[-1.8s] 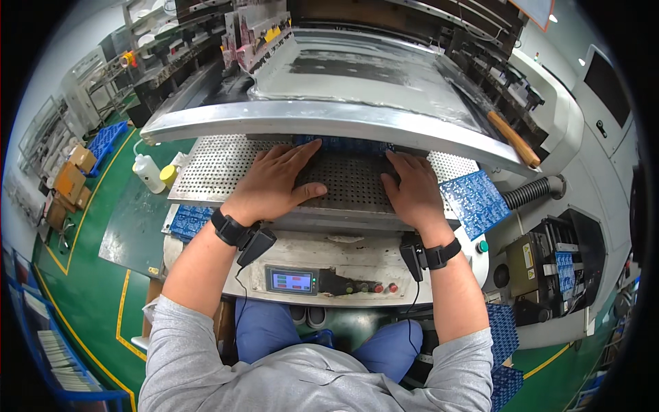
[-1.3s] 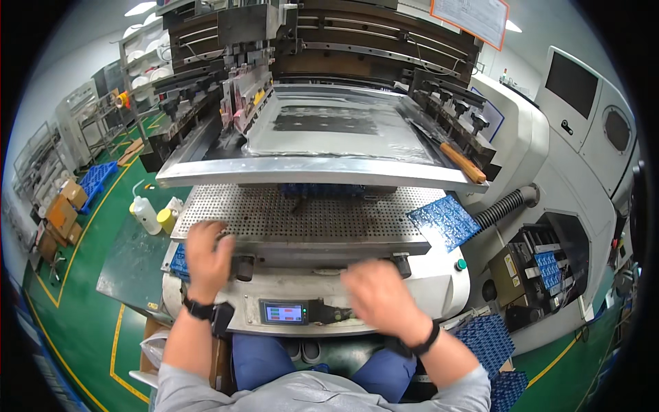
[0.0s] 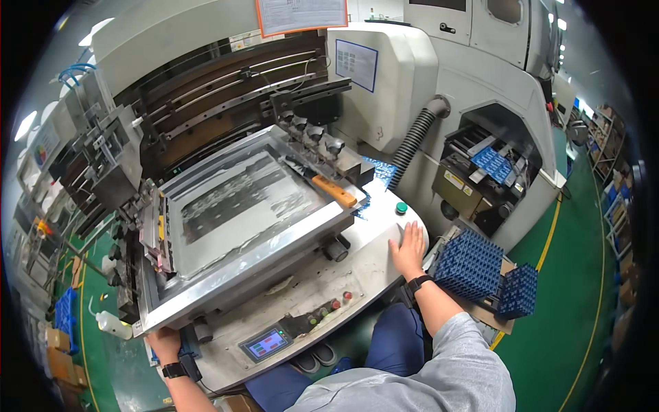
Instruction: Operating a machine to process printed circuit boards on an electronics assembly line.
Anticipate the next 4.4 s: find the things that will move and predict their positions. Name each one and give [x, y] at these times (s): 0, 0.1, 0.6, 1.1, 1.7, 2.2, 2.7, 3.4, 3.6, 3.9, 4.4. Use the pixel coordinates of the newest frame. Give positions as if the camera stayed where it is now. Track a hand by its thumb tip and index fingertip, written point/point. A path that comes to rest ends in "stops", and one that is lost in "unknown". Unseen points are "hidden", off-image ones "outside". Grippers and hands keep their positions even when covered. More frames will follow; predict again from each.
blue printed circuit board: [375, 181] [375, 181] [380, 182] [426, 203] [516, 276] [507, 284] [508, 285] [512, 278] stops
left hand: [170, 323]/[161, 314] [170, 326]/[163, 317] [169, 323]/[163, 316] [168, 327]/[163, 325] [145, 323]/[138, 315] [136, 318]/[136, 313] [146, 322]/[140, 311] [149, 325]/[141, 316] [151, 324]/[143, 316] [156, 327]/[146, 319] [160, 328]/[149, 321]
right hand: [392, 241]/[410, 223] [392, 237]/[404, 224] [381, 205]/[377, 210] [452, 225]/[450, 229] [522, 287]/[521, 293] [510, 297]/[511, 300] [508, 298]/[510, 303] [508, 288]/[510, 290] [491, 288]/[492, 293] [488, 288]/[489, 295] [496, 283]/[498, 286]

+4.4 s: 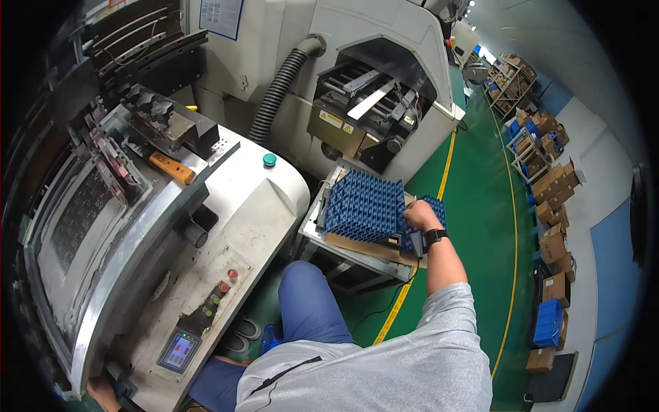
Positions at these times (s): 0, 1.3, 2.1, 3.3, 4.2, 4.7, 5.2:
blue printed circuit board: hidden hidden hidden [127, 221] [221, 153] [206, 173] [206, 173]
blue printed circuit board: [404, 206] [354, 122] [361, 120] stops
blue printed circuit board: hidden hidden hidden [127, 386] [127, 386] [136, 376] [130, 376]
left hand: [97, 368]/[87, 366] [117, 360]/[106, 355] [124, 357]/[119, 355] [120, 350]/[108, 346] [119, 355]/[110, 349] [125, 353]/[112, 349] [148, 391]/[158, 390]
right hand: [408, 213]/[411, 215] [369, 137]/[367, 141] [342, 126]/[340, 121] [139, 199]/[149, 199] [256, 126]/[257, 130] [177, 227]/[168, 216] [141, 221]/[130, 207]

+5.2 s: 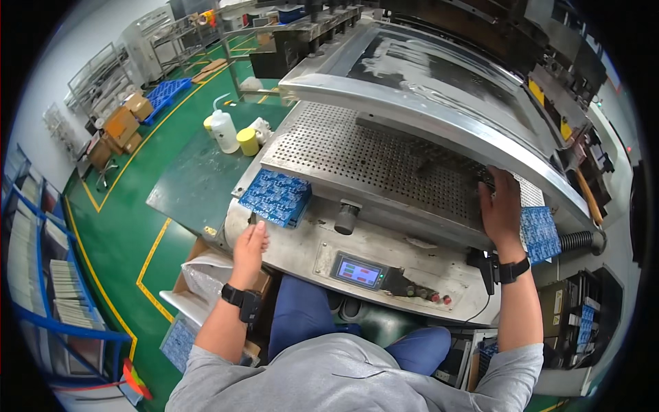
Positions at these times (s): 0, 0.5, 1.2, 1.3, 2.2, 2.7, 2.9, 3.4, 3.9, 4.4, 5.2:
blue printed circuit board: [274, 196] [242, 180] [466, 162] [473, 165] [461, 163] [461, 164] [461, 163] [461, 160] [459, 160] [468, 164] hidden
left hand: [260, 221]/[265, 234] [239, 205]/[246, 210] [406, 122]/[411, 123] [419, 123]/[419, 126] [411, 168]/[407, 146] [412, 171]/[410, 144] [416, 171]/[411, 144] [432, 183]/[425, 148] [433, 185]/[425, 148] [432, 183]/[425, 147] [290, 175]/[289, 163]
right hand: [486, 185]/[493, 166] [486, 186]/[494, 170] [489, 187]/[498, 171] [486, 189]/[493, 170] [479, 192]/[484, 176] [482, 191]/[485, 174] [483, 190]/[485, 175] [484, 191]/[486, 177] [483, 191]/[486, 175] [485, 192]/[488, 177] [533, 268]/[547, 268]

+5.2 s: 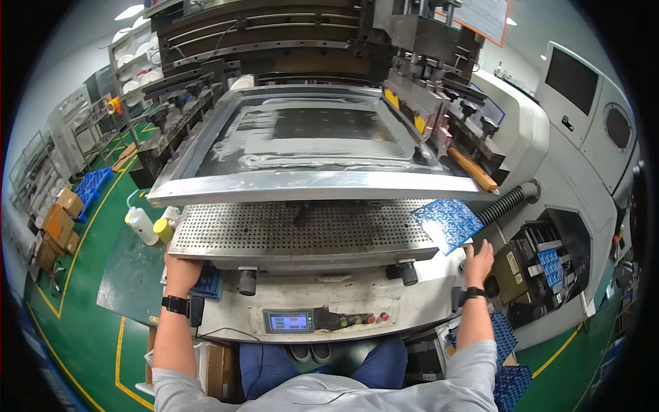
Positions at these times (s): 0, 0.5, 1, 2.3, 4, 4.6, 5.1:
blue printed circuit board: [448, 224] [448, 224] [448, 224] [550, 335] [513, 374] hidden hidden
blue printed circuit board: [205, 279] [205, 279] [205, 279] [205, 279] [205, 279] [205, 279] [141, 245]
left hand: [201, 255]/[197, 244] [202, 260]/[202, 247] [203, 256]/[202, 247] [181, 252]/[182, 244] [174, 247]/[176, 239] [174, 254]/[158, 233] [156, 275]/[171, 287]
right hand: [466, 250]/[482, 243] [453, 265]/[475, 260] [457, 274]/[452, 272] [543, 360]/[540, 366] [522, 373]/[525, 376] [422, 361]/[426, 348] [401, 355]/[403, 340]

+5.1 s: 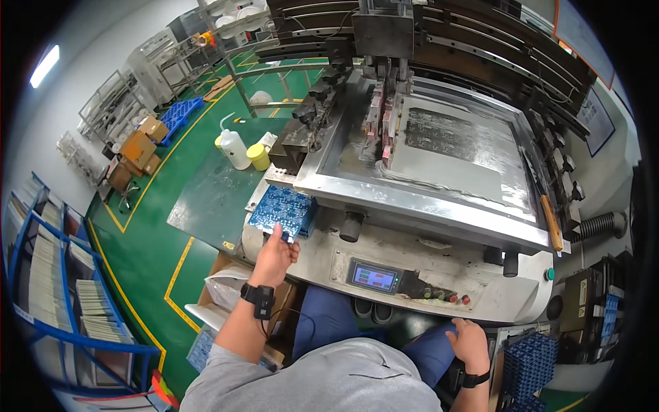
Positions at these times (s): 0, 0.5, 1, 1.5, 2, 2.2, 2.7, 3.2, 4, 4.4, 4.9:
blue printed circuit board: hidden hidden hidden hidden [447, 185] [448, 185] [447, 188] [525, 239] [522, 251] stops
blue printed circuit board: [280, 210] [224, 161] [252, 146] [271, 159] [288, 178] [289, 178] [289, 178] [289, 178] [339, 171] [451, 187] [441, 186]
left hand: [280, 226]/[291, 238] [229, 170]/[241, 175] [266, 162]/[284, 171] [285, 173]/[294, 183] [296, 189]/[309, 198] [297, 189]/[309, 198] [297, 189]/[311, 196] [296, 188]/[308, 192] [330, 184]/[337, 183] [425, 178]/[426, 179] [413, 199]/[409, 179]
right hand: [450, 336]/[457, 324] [460, 347]/[469, 337] [483, 318]/[488, 311] [470, 280]/[471, 276] [489, 210]/[492, 203] [483, 199]/[489, 192] [487, 197]/[488, 206] [556, 257]/[555, 266] [484, 239]/[490, 223] [476, 209]/[483, 193] [471, 212]/[476, 197]

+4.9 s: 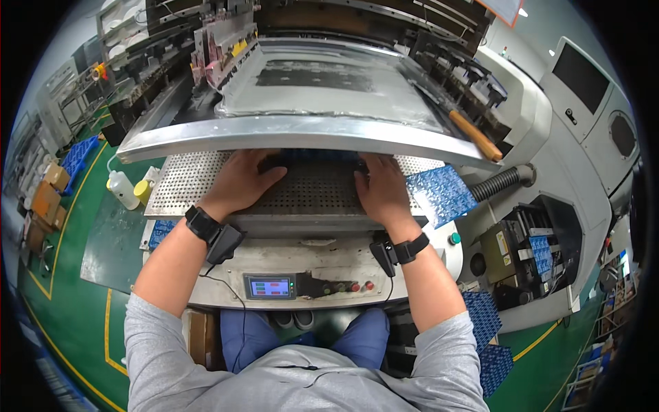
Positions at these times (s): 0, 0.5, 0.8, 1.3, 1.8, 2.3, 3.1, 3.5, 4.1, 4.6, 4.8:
blue printed circuit board: [441, 195] [441, 195] [441, 195] [441, 195] [441, 195] [441, 195] [441, 195] [441, 195] [441, 195] [441, 195] [470, 209]
left hand: [281, 172]/[273, 151] [281, 176]/[272, 152] [279, 176]/[272, 153] [285, 179]/[275, 152] [295, 186]/[284, 155] [286, 185]/[273, 158] [173, 212]/[170, 198] [189, 216]/[187, 200] [191, 215]/[188, 209] [185, 216]/[185, 208] [184, 214]/[184, 206]
right hand: [361, 173]/[364, 154] [357, 175]/[360, 156] [357, 177]/[360, 157] [357, 178]/[359, 157] [357, 177]/[360, 157] [360, 181]/[362, 163] [455, 226]/[477, 217] [443, 237]/[465, 231] [434, 260]/[455, 253] [454, 235]/[444, 229] [454, 227]/[444, 224]

